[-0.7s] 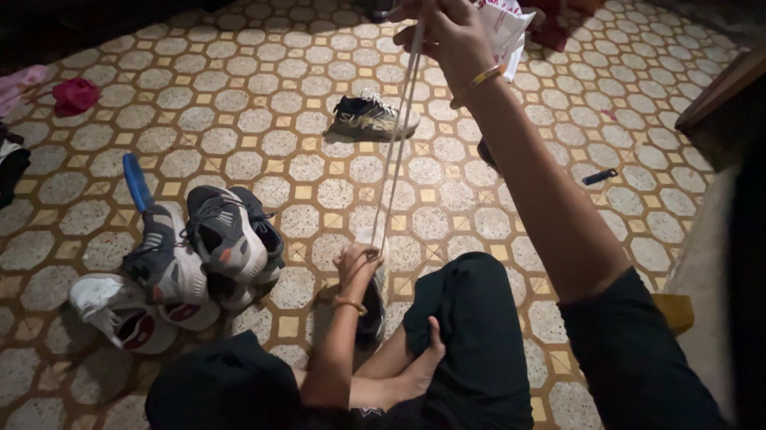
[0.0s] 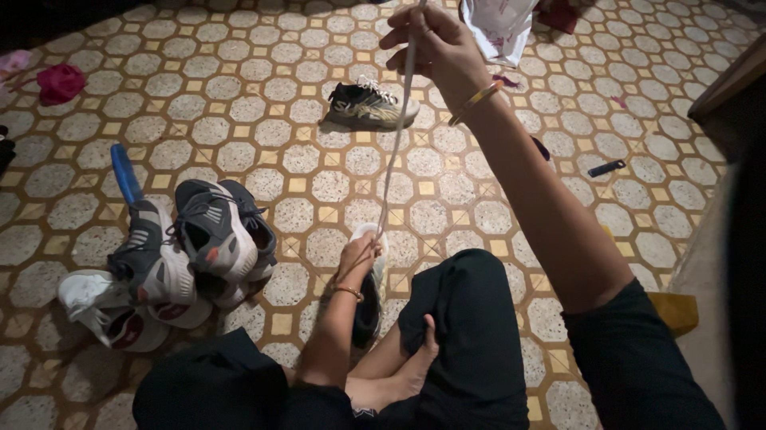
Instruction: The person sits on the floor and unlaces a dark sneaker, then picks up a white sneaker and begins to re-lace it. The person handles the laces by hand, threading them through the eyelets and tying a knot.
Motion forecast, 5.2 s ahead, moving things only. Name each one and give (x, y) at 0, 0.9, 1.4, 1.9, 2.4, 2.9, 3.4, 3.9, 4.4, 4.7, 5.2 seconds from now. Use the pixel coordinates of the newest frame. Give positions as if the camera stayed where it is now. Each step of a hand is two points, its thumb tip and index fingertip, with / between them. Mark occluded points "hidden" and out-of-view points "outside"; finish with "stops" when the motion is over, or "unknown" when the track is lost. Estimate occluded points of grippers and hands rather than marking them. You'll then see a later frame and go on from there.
white shoelace: (399, 131) (439, 166) (350, 222) (353, 247) (354, 250) (353, 249) (344, 247) (270, 271) (315, 253) (321, 246) (319, 239)
left hand: (377, 240)/(376, 244) (343, 203)/(314, 184) (357, 272)/(358, 271) (353, 270)/(356, 260) (354, 273)/(357, 261) (355, 266)/(354, 260) (345, 255)/(345, 256) (76, 282)/(82, 286) (352, 266)/(345, 265) (329, 259)/(327, 261) (330, 253)/(318, 242)
right hand: (416, 15)/(395, 24) (504, 21)/(500, 30) (385, 195)/(380, 191) (370, 265)/(373, 261) (368, 265)/(370, 263) (365, 259)/(365, 257) (362, 268)/(362, 258) (365, 270)/(367, 251) (369, 283)/(384, 245) (382, 277)/(390, 250) (384, 261)/(384, 244)

